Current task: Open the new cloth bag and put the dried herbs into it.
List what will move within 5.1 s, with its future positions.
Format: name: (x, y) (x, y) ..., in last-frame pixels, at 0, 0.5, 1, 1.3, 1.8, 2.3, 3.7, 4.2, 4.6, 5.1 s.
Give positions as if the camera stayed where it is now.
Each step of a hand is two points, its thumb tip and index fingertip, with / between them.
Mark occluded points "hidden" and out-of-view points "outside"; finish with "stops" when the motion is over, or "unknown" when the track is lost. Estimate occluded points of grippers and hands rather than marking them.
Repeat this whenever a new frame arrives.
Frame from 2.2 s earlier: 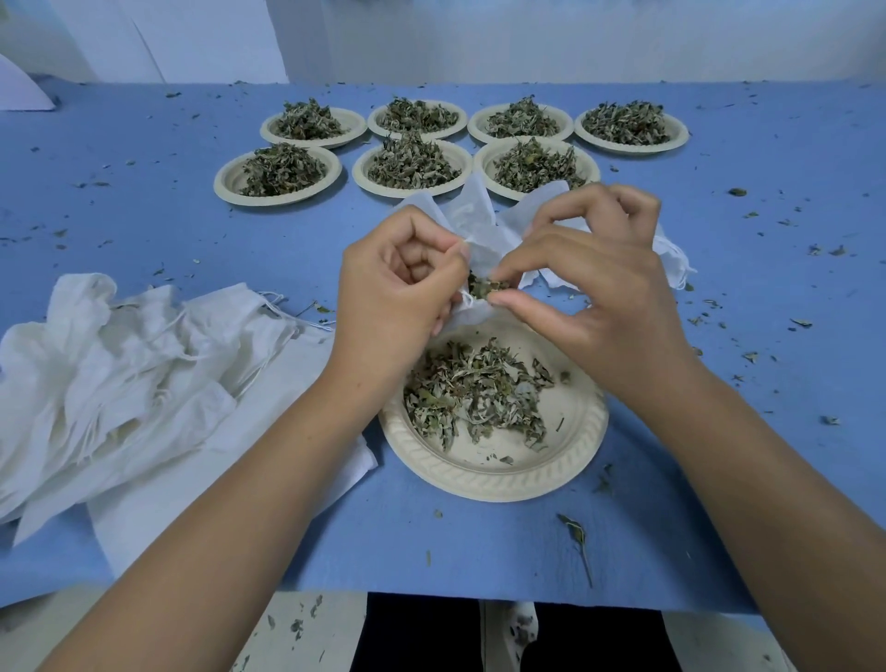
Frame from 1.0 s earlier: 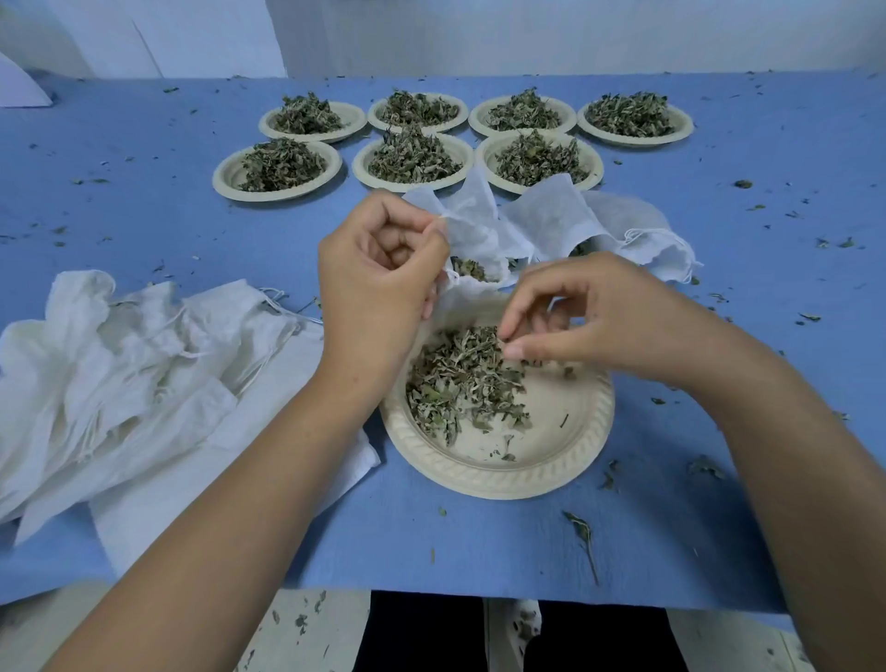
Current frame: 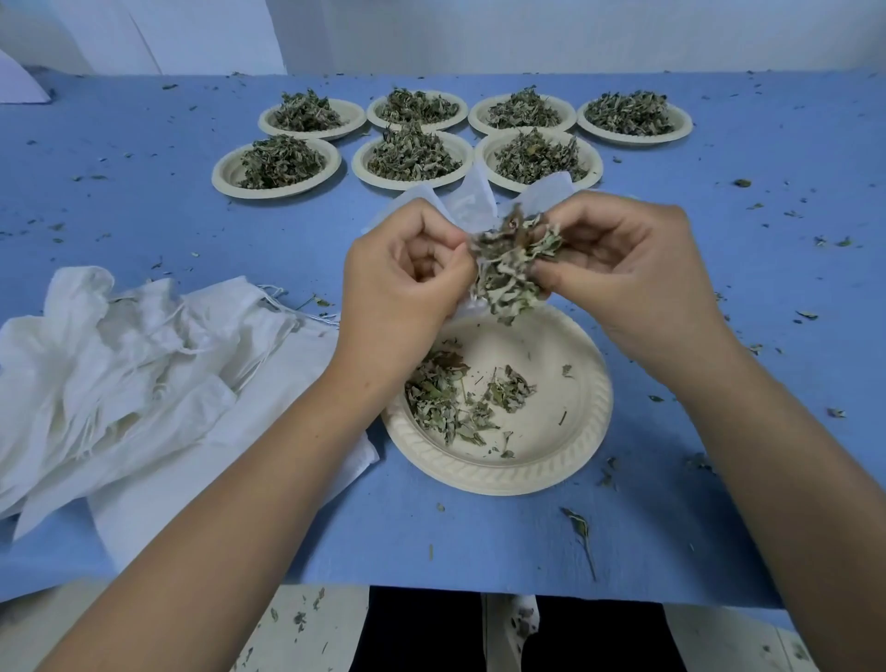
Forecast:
white cloth drawstring bag: (471, 229) (472, 232) (484, 243) (471, 240) (464, 239) (486, 241) (491, 244) (464, 252) stops
bunch of dried herbs: (512, 263) (495, 269) (493, 281) (486, 278) (485, 269) (493, 280) (492, 294) hidden hidden hidden
left hand: (468, 243)/(466, 251) (459, 241)/(460, 249) (485, 249)/(478, 261) (467, 234)/(459, 249) (449, 221)/(444, 241) (482, 244)/(475, 258) (481, 242)/(471, 257) (435, 218)/(428, 236) stops
right hand: (512, 277)/(519, 243) (505, 312)/(508, 234) (491, 290)/(485, 288) (474, 317)/(481, 262) (468, 316)/(480, 268) (497, 273)/(493, 276) (509, 272)/(489, 283) (485, 351)/(495, 394) (468, 450)/(425, 376) (488, 348)/(475, 329)

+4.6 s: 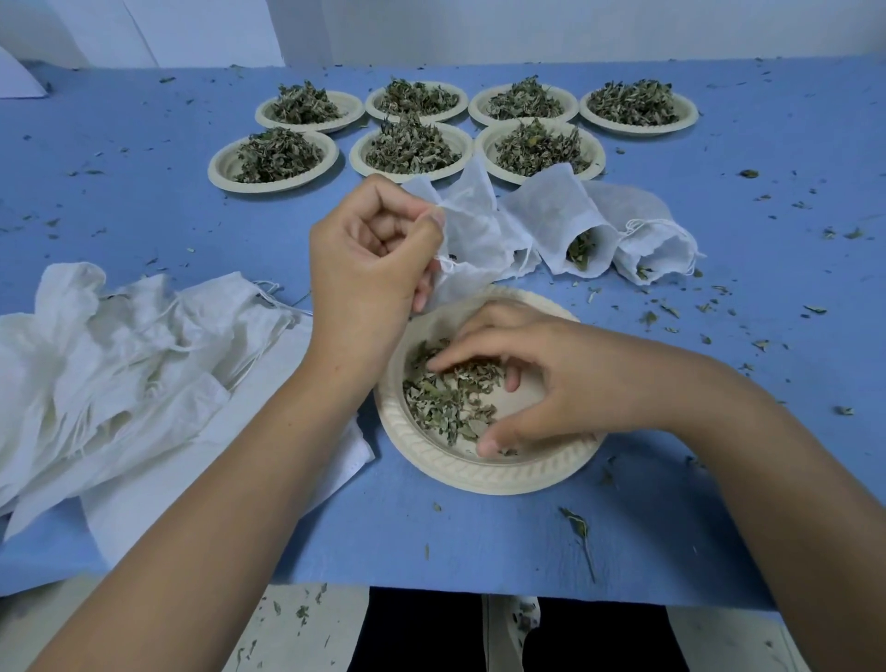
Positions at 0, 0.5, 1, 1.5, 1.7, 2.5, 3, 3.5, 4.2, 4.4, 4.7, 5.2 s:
white cloth drawstring bag: (465, 247) (463, 243) (477, 235) (484, 247) (479, 248) (473, 246) (472, 245) (482, 239) (476, 241) (491, 250) (480, 247) (457, 244)
left hand: (429, 211)/(422, 231) (429, 210)/(422, 231) (469, 234)/(461, 250) (470, 236)/(462, 251) (445, 226)/(439, 242) (441, 220)/(432, 239) (440, 218)/(433, 237) (475, 237)/(467, 251) (462, 227)/(453, 241) (472, 234)/(464, 251) (462, 227)/(452, 244) (417, 200)/(413, 219)
right hand: (464, 449)/(420, 373) (485, 344)/(471, 326) (486, 288)/(490, 248) (472, 296)/(455, 333) (604, 182)/(525, 268) (459, 403)/(436, 392) (453, 393)/(441, 394) (496, 274)/(488, 259) (508, 272)/(476, 267) (469, 320)/(458, 318) (460, 314)/(483, 295) (493, 311)/(547, 400)

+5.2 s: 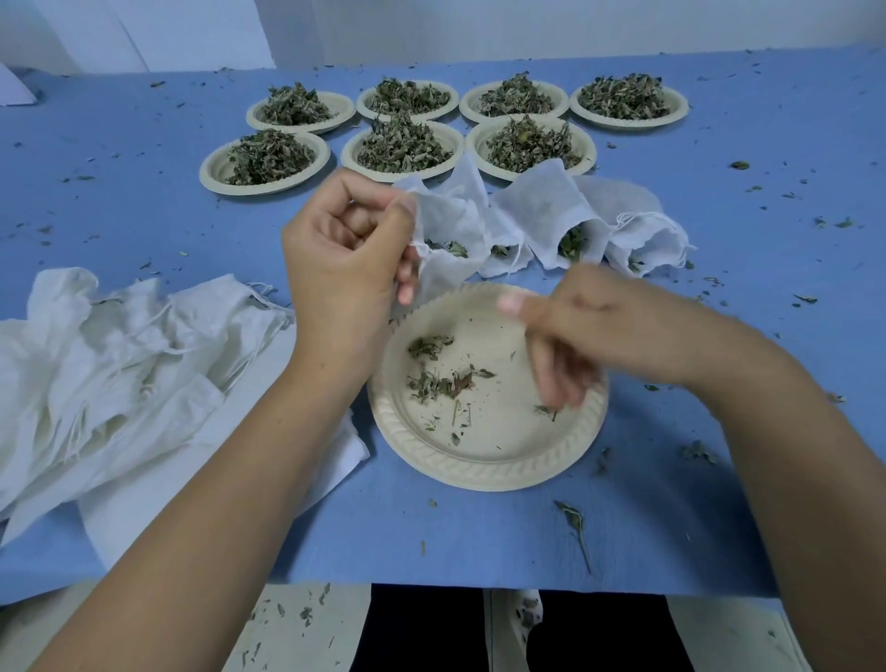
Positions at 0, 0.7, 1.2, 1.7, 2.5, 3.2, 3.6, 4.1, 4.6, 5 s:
white cloth drawstring bag: (446, 241) (450, 242) (452, 243) (450, 244) (473, 236) (461, 243) stops
bunch of dried herbs: (447, 249) (451, 252) (454, 255) (453, 256) (478, 260) (463, 260) stops
left hand: (406, 197)/(401, 217) (409, 200)/(404, 218) (413, 201)/(405, 223) (413, 201)/(405, 221) (462, 233)/(454, 249) (424, 213)/(420, 229) (412, 205)/(407, 224) stops
right hand: (483, 307)/(539, 394) (458, 371)/(453, 341) (425, 437)/(402, 363) (425, 444)/(405, 427) (481, 278)/(501, 255) (518, 239)/(487, 272) (456, 348)/(444, 389) (437, 463)/(394, 414) (444, 456)/(414, 449) (436, 461)/(410, 423)

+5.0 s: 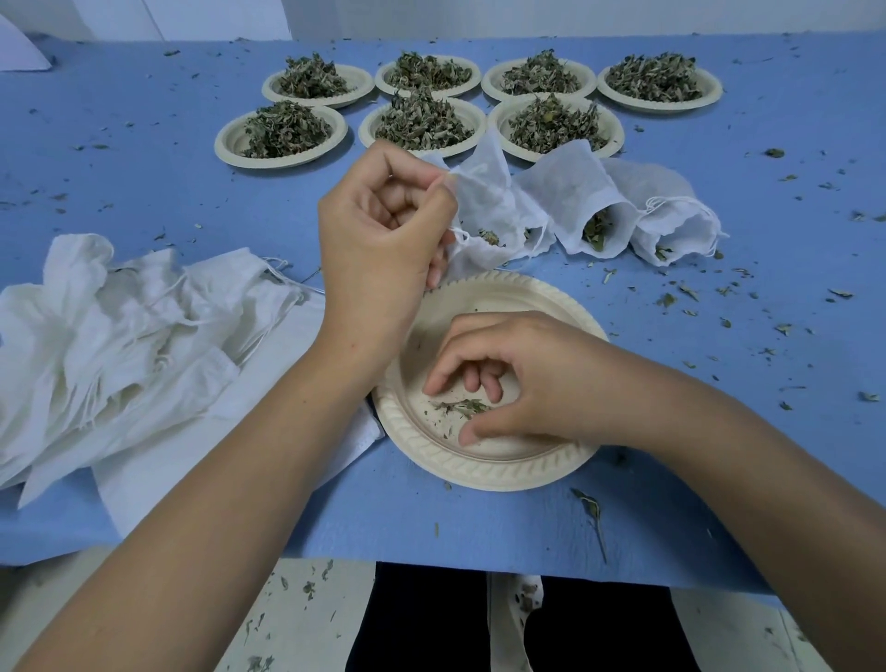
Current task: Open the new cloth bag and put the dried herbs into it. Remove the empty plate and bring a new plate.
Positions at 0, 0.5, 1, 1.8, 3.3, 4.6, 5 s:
white cloth drawstring bag: (480, 222) (486, 224) (500, 223) (396, 70) (420, 180) (447, 199) (447, 199)
beige paper plate: (555, 130) (555, 130) (555, 130) (555, 130) (552, 118) (491, 341) (491, 381)
white cloth drawstring bag: hidden hidden hidden hidden hidden (329, 330) (344, 135)
bunch of dried herbs: (555, 125) (555, 125) (555, 125) (555, 125) (551, 96) (494, 334) (496, 370)
left hand: (442, 182)/(435, 199) (446, 182)/(439, 202) (481, 207)/(477, 222) (356, 48)/(357, 64) (530, 211)/(515, 171) (300, 336)/(317, 345) (260, 12)/(285, 17)
right hand: (452, 444)/(427, 404) (466, 370)/(459, 354) (514, 254)/(493, 255) (392, 160)/(361, 126) (547, 135)/(528, 138) (512, 424)/(485, 419) (490, 488)/(501, 458)

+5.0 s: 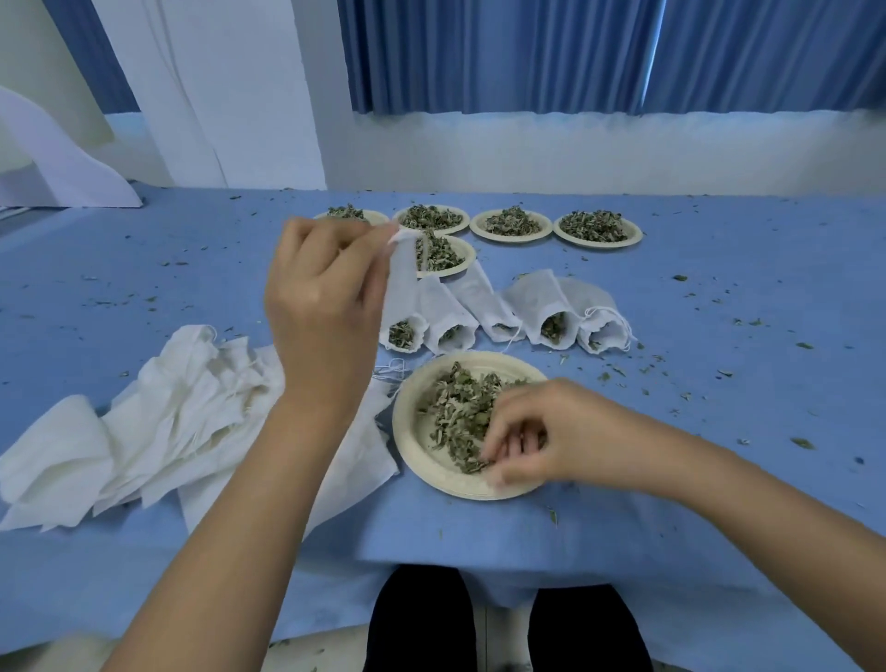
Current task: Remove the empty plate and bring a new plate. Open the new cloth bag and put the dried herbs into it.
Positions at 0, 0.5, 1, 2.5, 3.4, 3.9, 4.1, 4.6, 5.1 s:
white cloth drawstring bag: (400, 277) (496, 291) (485, 299) (489, 299) (455, 239) (425, 252) (449, 268) (460, 275) (472, 292)
bunch of dried herbs: (468, 413) (468, 413) (468, 413) (468, 413) (468, 413) (468, 413) (468, 413) (479, 313) (490, 309)
loose white string: hidden (443, 392) (443, 392) (443, 392) (438, 390) (408, 360) hidden hidden hidden
left hand: (370, 229)/(378, 228) (480, 272)/(489, 264) (478, 289)/(464, 284) (483, 295)/(491, 273) (394, 244)/(399, 233) (393, 253)/(400, 246) (443, 292)/(448, 288) (478, 307)/(478, 306) (471, 297)/(475, 299)
right hand: (478, 483)/(485, 466) (504, 289)/(501, 278) (500, 293)/(498, 296) (489, 291)/(495, 291) (417, 353)/(424, 378) (445, 342)/(449, 340) (446, 419)/(426, 390) (492, 327)/(493, 304) (494, 316)/(492, 306)

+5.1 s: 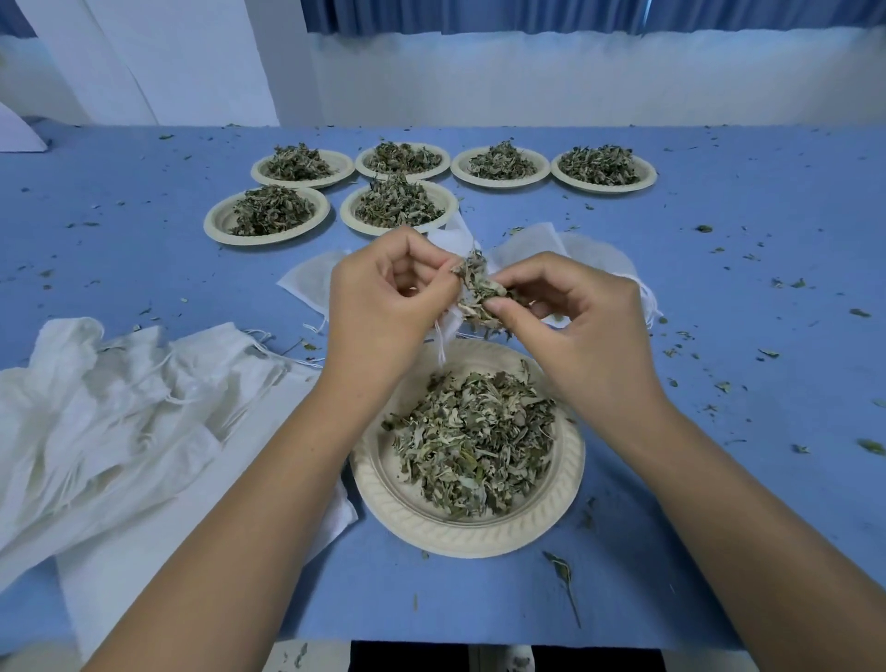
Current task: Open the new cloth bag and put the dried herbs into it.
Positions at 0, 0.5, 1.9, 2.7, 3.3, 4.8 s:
white cloth drawstring bag: (453, 263) (466, 272) (480, 288) (460, 287) (471, 288) (451, 290)
bunch of dried herbs: (479, 292) (479, 313) hidden (470, 445) stops
left hand: (451, 269)/(456, 275) (448, 262)/(448, 268) (481, 269)/(478, 280) (443, 284)/(441, 289) (467, 271)/(460, 284) (429, 240)/(424, 256)
right hand: (485, 297)/(481, 285) (483, 329)/(460, 280) (499, 342)/(472, 340) (484, 371)/(478, 352) (479, 321)/(478, 312) (457, 451)/(431, 398)

